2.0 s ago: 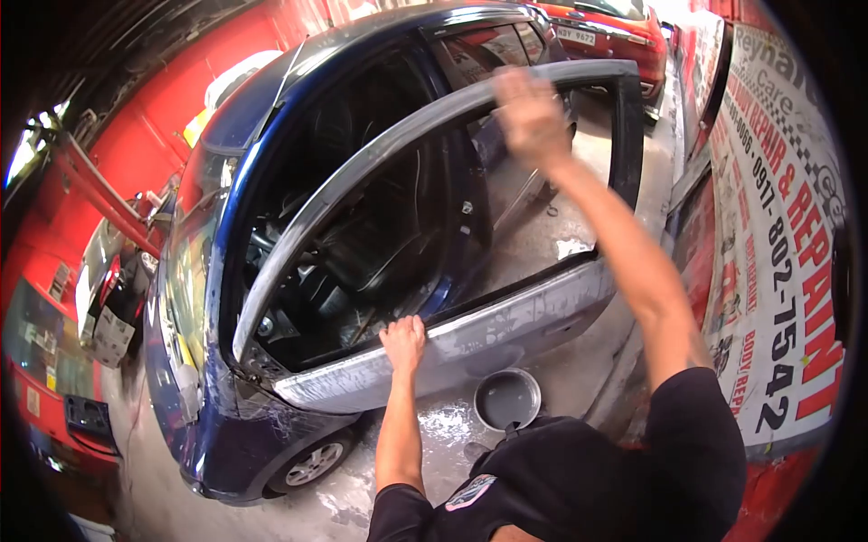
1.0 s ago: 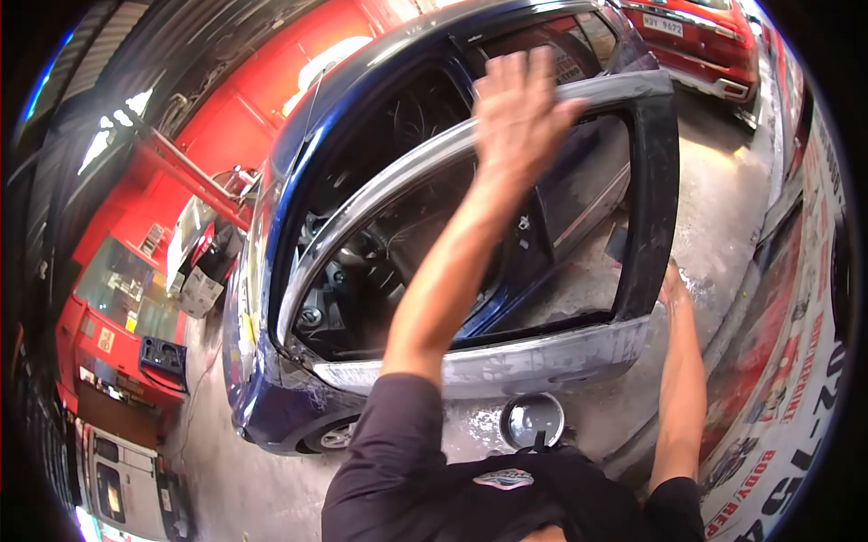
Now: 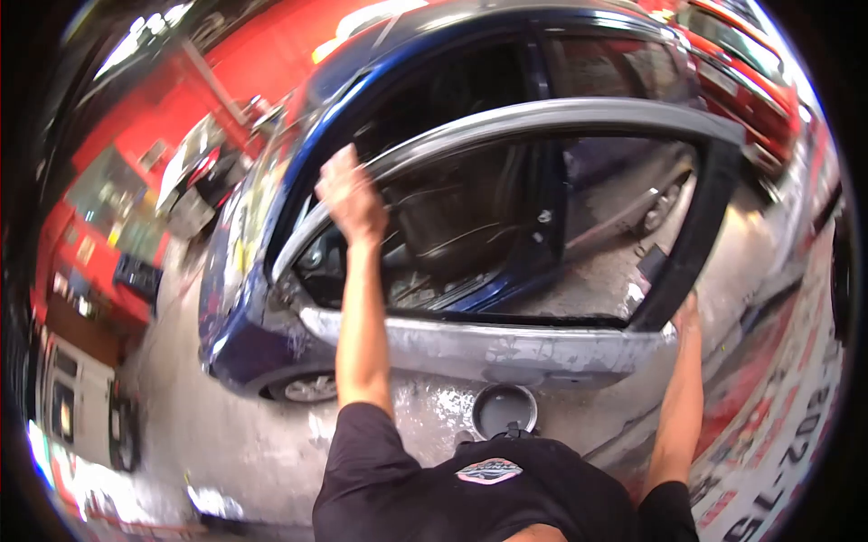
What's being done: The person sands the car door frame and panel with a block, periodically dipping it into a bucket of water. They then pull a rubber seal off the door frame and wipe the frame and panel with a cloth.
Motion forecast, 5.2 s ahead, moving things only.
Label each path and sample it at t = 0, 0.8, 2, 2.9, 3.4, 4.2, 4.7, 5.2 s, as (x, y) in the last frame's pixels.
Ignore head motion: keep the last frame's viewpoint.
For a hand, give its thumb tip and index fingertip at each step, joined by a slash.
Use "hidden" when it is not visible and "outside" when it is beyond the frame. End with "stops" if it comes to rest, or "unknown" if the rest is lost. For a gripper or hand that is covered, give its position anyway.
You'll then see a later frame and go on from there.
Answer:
dark sanding block with sandpaper: (654, 264) hidden (731, 158) (735, 147) (736, 150) (742, 155) (741, 129) (710, 274)
left hand: (357, 168)/(351, 146) (773, 210)/(783, 176) (650, 113)/(611, 106) (650, 112)/(616, 115) (653, 112)/(619, 111) (652, 113)/(617, 105) (648, 112)/(615, 103) (756, 199)/(765, 153)
right hand: (678, 274)/(663, 267) (673, 274)/(664, 263) (737, 184)/(736, 142) (743, 176)/(746, 134) (743, 177)/(741, 135) (744, 177)/(746, 141) (748, 154)/(751, 124) (715, 265)/(708, 251)

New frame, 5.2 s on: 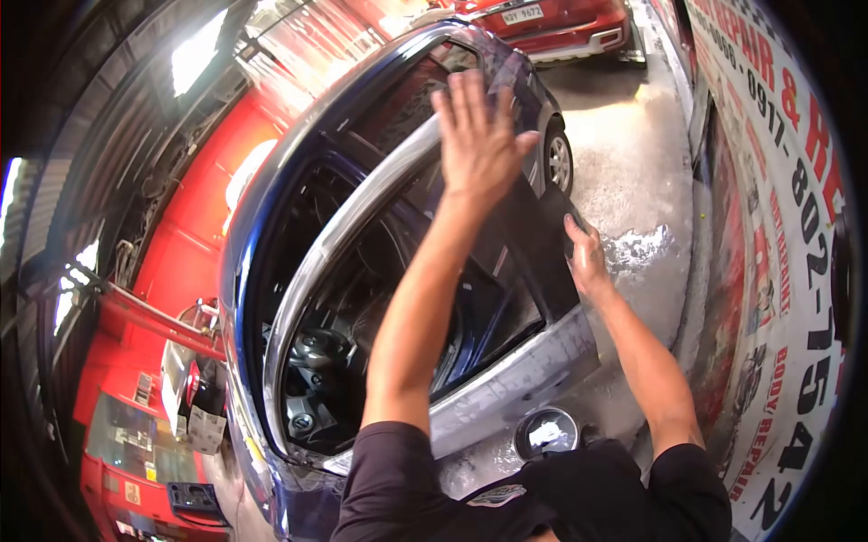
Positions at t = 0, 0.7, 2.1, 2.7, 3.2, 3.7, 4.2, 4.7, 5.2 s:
dark sanding block with sandpaper: (570, 228) (570, 226) (344, 422) (300, 327) (283, 343) (275, 388) (279, 377) (286, 342) (290, 328)
left hand: (536, 132)/(505, 85) (396, 211)/(360, 182) (337, 425)/(340, 409) (310, 336)/(281, 317) (296, 352)/(268, 334) (279, 381)/(261, 376) (280, 372)/(263, 369) (291, 340)/(273, 330) (296, 332)/(276, 319)
right hand: (564, 218)/(556, 209) (570, 218)/(559, 209) (349, 427)/(333, 417) (291, 265)/(321, 251) (295, 273)/(310, 251) (293, 267)/(309, 249) (289, 276)/(308, 258) (289, 279)/(309, 259) (290, 286)/(307, 266)

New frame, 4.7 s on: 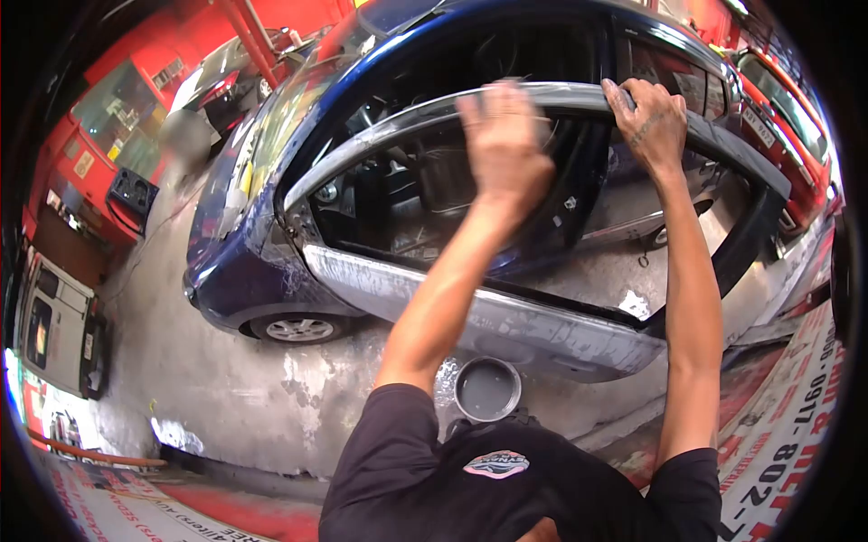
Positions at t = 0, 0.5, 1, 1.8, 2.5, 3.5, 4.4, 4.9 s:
dark sanding block with sandpaper: (523, 117) (547, 112) (463, 114) (472, 121) (495, 127) (430, 139) (469, 127) (439, 136)
left hand: (533, 122)/(522, 91) (549, 122)/(543, 88) (474, 115)/(461, 84) (492, 120)/(481, 90) (502, 139)/(494, 104) (440, 128)/(417, 112) (477, 130)/(460, 103) (446, 141)/(435, 111)

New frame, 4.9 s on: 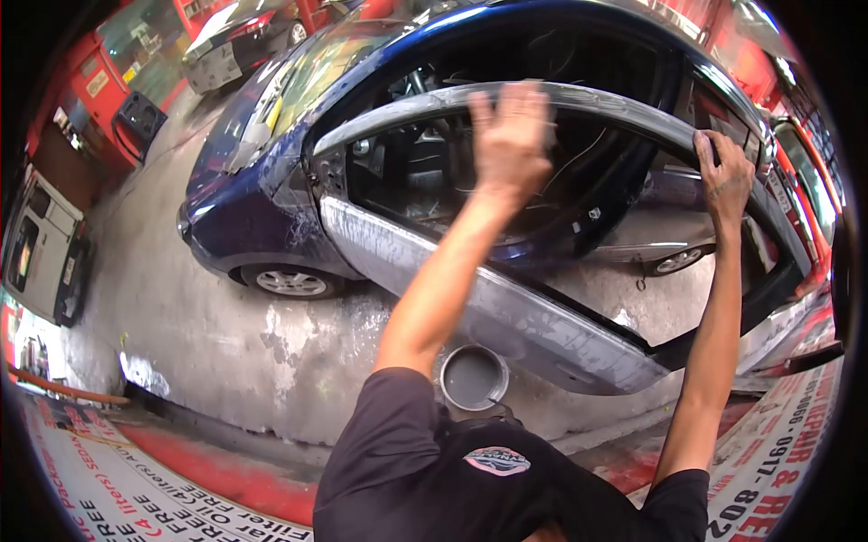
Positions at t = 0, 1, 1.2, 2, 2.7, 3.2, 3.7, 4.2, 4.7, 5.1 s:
dark sanding block with sandpaper: (534, 119) (478, 111) (544, 120) (583, 126) (414, 374) (459, 366) (437, 365) (407, 363) (343, 396) (325, 416)
left hand: (540, 127)/(537, 93) (487, 105)/(472, 80) (542, 136)/(546, 94) (583, 139)/(589, 92) (410, 368)/(408, 363) (457, 371)/(454, 368) (460, 374)/(460, 377) (399, 354)/(402, 351) (335, 381)/(337, 384) (314, 400)/(319, 403)
right hand: (697, 135)/(704, 133) (693, 133)/(703, 135) (697, 134)/(706, 135) (699, 135)/(707, 137) (445, 369)/(442, 360) (474, 374)/(475, 367) (475, 378)/(477, 381) (449, 299)/(448, 314) (564, 123)/(571, 75) (352, 154)/(357, 118)

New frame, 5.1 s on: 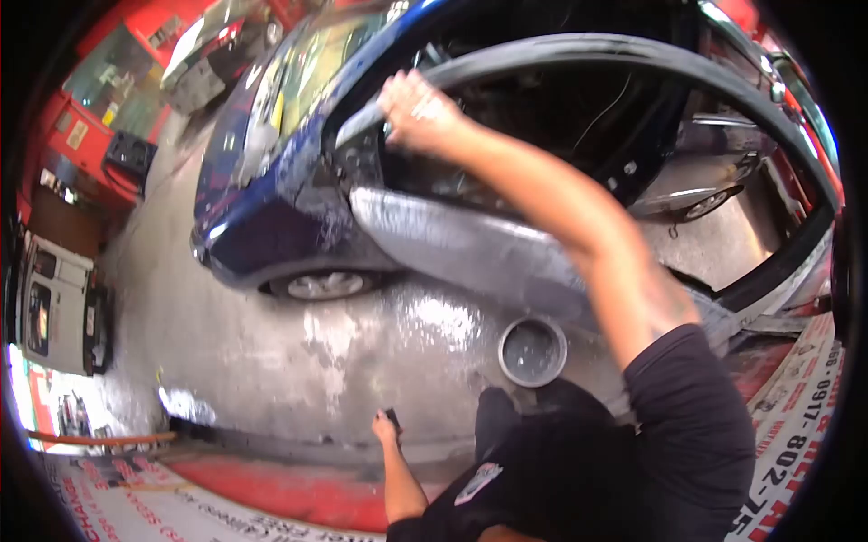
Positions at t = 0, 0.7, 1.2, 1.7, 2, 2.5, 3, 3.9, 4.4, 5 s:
dark sanding block with sandpaper: (392, 421) (440, 224) (710, 96) (656, 69) (691, 86) (614, 82) (654, 88) (613, 90) (649, 80) (615, 72)
left hand: (379, 407)/(383, 409) (445, 215)/(429, 190) (715, 111)/(715, 75) (671, 78)/(657, 41) (708, 107)/(700, 67) (629, 91)/(613, 55) (670, 99)/(651, 64) (626, 96)/(612, 62) (667, 90)/(646, 54) (633, 79)/(615, 47)
right hand: (391, 137)/(389, 95) (762, 96)/(761, 91) (759, 91)/(762, 90) (759, 102)/(763, 94) (761, 106)/(765, 96) (763, 107)/(765, 97) stops

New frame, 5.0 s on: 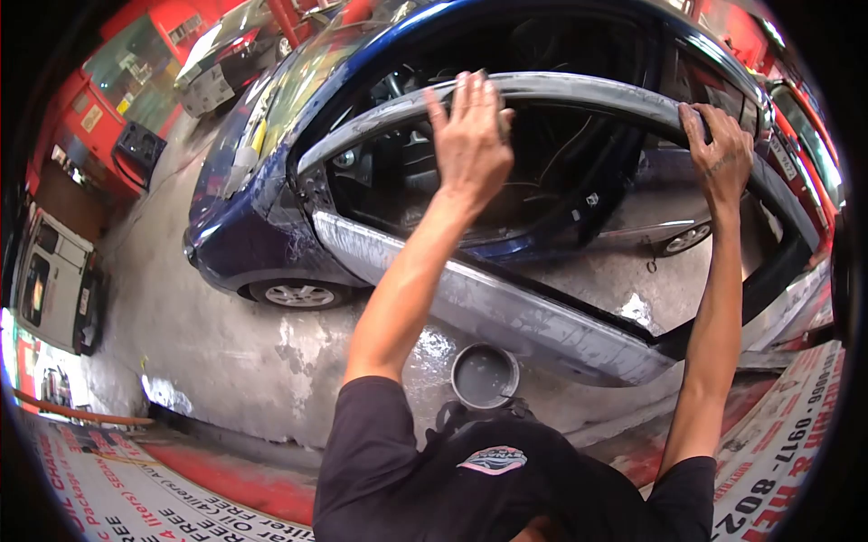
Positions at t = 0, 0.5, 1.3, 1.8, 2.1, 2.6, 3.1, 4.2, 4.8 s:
dark sanding block with sandpaper: (488, 106) (530, 101) (498, 102) (586, 106) (544, 102) (573, 102) (442, 106) (421, 111) (469, 106)
left hand: (506, 110)/(491, 81) (544, 110)/(535, 78) (513, 111)/(503, 79) (596, 117)/(583, 79) (562, 109)/(544, 74) (585, 117)/(576, 81) (458, 107)/(445, 82) (441, 105)/(425, 81) (483, 115)/(469, 88)

